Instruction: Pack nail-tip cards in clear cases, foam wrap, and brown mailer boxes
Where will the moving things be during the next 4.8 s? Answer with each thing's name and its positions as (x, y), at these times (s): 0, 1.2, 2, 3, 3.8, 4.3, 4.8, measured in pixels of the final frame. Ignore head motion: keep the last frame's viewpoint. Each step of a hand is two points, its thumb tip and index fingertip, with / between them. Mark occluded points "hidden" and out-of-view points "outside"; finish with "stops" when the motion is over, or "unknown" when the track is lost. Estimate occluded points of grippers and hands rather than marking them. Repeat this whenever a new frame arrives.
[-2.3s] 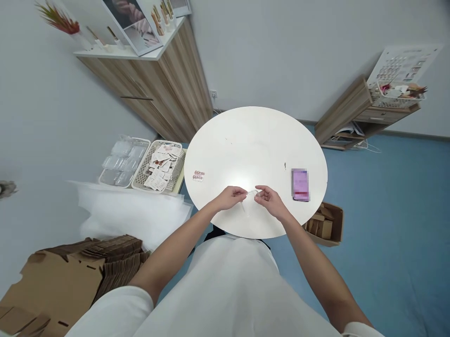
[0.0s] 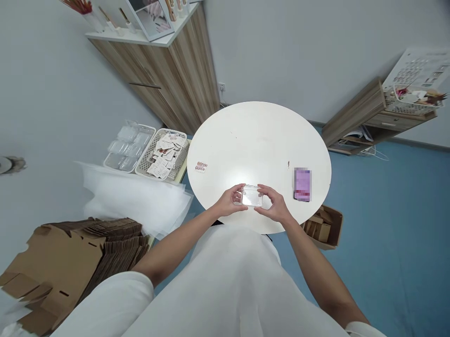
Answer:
white card of pink nail tips: (201, 167) (201, 167) (201, 167) (201, 167) (201, 168) (201, 169) (212, 172)
left hand: (248, 210)/(247, 185) (245, 203)/(243, 191) (242, 201)/(246, 193) (205, 187)/(208, 182) (197, 172)/(198, 159) (197, 172)/(201, 162) (209, 178)/(210, 163)
right hand: (257, 208)/(258, 190) (263, 195)/(260, 192) (257, 204)/(259, 195) (237, 196)/(240, 185) (207, 177)/(210, 165) (205, 180)/(209, 165) (216, 183)/(221, 165)

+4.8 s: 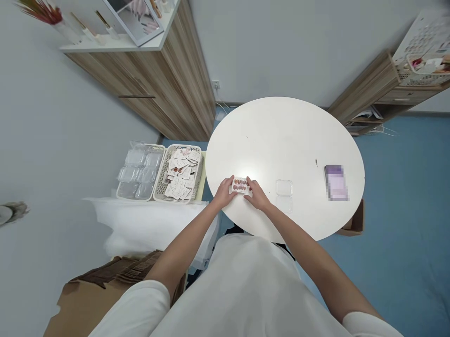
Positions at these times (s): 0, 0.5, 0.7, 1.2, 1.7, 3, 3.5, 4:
clear hinged plastic case: (284, 196) (284, 196) (284, 196) (284, 196) (284, 194) (285, 208) (286, 216) (283, 219)
white card of pink nail tips: (240, 185) (280, 201) (285, 207) (283, 203) (282, 202) (283, 217) stops
left hand: (237, 192)/(235, 175) (276, 211)/(274, 192) (281, 216)/(279, 199) (277, 212)/(278, 196) (277, 213)/(276, 194) (274, 218)/(271, 210) (272, 219)/(271, 211) (271, 216)/(274, 215)
right hand: (245, 196)/(247, 176) (285, 211)/(284, 192) (290, 216)/(288, 199) (289, 212)/(287, 196) (288, 214)/(287, 196) (296, 209)/(288, 200) (299, 214)/(291, 205) (297, 220)/(290, 210)

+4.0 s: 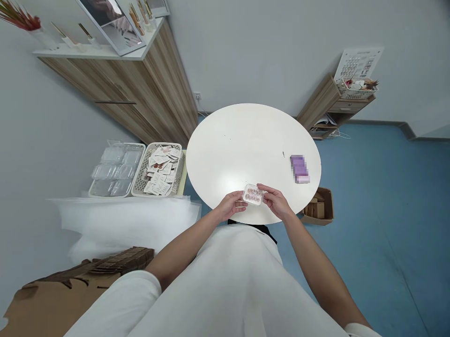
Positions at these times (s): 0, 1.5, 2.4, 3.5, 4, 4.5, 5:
clear hinged plastic case: (253, 195) (264, 191) (201, 171) (199, 163) stops
white card of pink nail tips: (253, 195) (264, 191) (202, 172) hidden (199, 163) stops
left hand: (243, 193)/(247, 195) (256, 202)/(251, 193) (201, 179)/(197, 173) (199, 176)/(191, 166) (202, 201)/(200, 194) (182, 235)/(175, 228) (175, 229)/(167, 223)
right hand: (264, 193)/(259, 188) (271, 194)/(272, 190) (207, 176)/(211, 170) (204, 171)/(210, 165) (214, 192)/(214, 189) (187, 216)/(184, 212) (160, 218)/(162, 208)

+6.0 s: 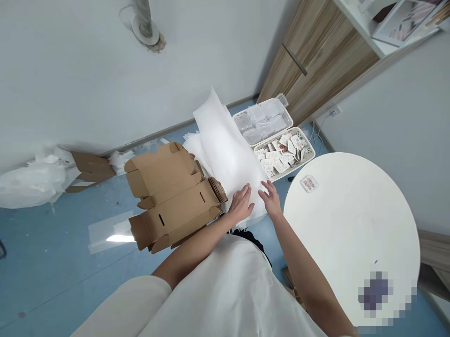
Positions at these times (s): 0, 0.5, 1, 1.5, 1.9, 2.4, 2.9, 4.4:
clear hinged plastic case: (309, 183) (309, 183) (309, 183) (309, 183) (309, 183) (309, 183) (309, 183) (326, 197)
white card of pink nail tips: (309, 183) (309, 183) (309, 183) (309, 183) (309, 183) (309, 183) (309, 183) (321, 196)
white foam wrap sheet: (230, 154) (229, 153) (252, 168) (307, 220) (323, 235) (329, 234) stops
left hand: (253, 205)/(253, 188) (258, 214)/(261, 196) (271, 218)/(259, 195) (308, 236)/(302, 213) (312, 240)/(313, 230) (311, 243)/(317, 229) (310, 253)/(316, 236) unknown
right hand: (261, 191)/(263, 182) (254, 186)/(263, 168) (301, 194)/(299, 186) (351, 265)/(351, 263) (336, 283)/(332, 277) (327, 271)/(337, 259) (316, 271)/(331, 255) (320, 206)/(319, 200)

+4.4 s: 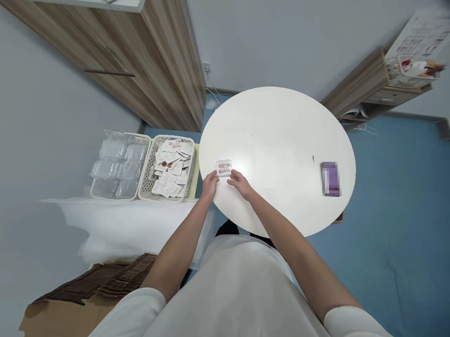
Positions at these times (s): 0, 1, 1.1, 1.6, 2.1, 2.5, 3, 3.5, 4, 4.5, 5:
clear hinged plastic case: (224, 168) (286, 202) (286, 202) (286, 206) (286, 206) (286, 206) (285, 206) (283, 208) hidden hidden hidden
white card of pink nail tips: (224, 168) (281, 200) (281, 200) (281, 203) (282, 205) (282, 205) (281, 203) hidden hidden hidden hidden
white foam wrap sheet: (271, 182) (271, 182) (271, 182) (271, 182) (275, 181) (277, 180) (276, 181) (275, 184) (272, 197) (270, 191) (269, 195)
right hand: (227, 180)/(231, 168) (287, 214)/(282, 201) (286, 215)/(281, 201) (285, 218)/(280, 216) (285, 223)/(284, 218) (294, 214)/(290, 215) (291, 209)/(286, 205) (283, 214)/(280, 209) (284, 226)/(283, 223) (284, 207)/(281, 204) (293, 208)/(290, 200)

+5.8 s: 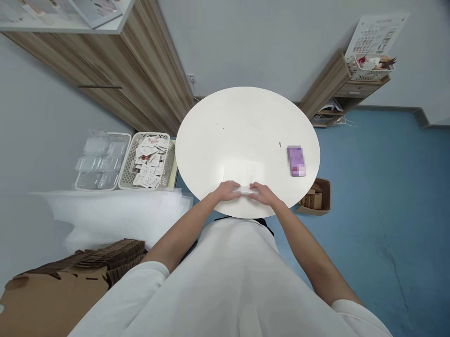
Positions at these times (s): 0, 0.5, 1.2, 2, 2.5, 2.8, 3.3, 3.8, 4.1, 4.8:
white foam wrap sheet: (243, 183) (242, 177) (242, 176) (235, 174) (234, 176) (229, 179) (237, 177) stops
left hand: (240, 195)/(241, 188) (226, 179)/(224, 182) (245, 194)/(248, 182) (245, 197)/(248, 181) (231, 191)/(223, 178) (222, 184)/(210, 180) (232, 183)/(231, 184) (242, 196)/(244, 190) (238, 186)/(240, 178) (238, 190)/(239, 176)
right hand: (250, 196)/(250, 191) (255, 177)/(256, 178) (254, 183)/(265, 178) (248, 179)/(246, 176) (245, 187)/(244, 174) (241, 188)/(239, 175) (240, 188)/(240, 175) (242, 182)/(242, 176) (243, 183)/(243, 176) (238, 192)/(235, 177)

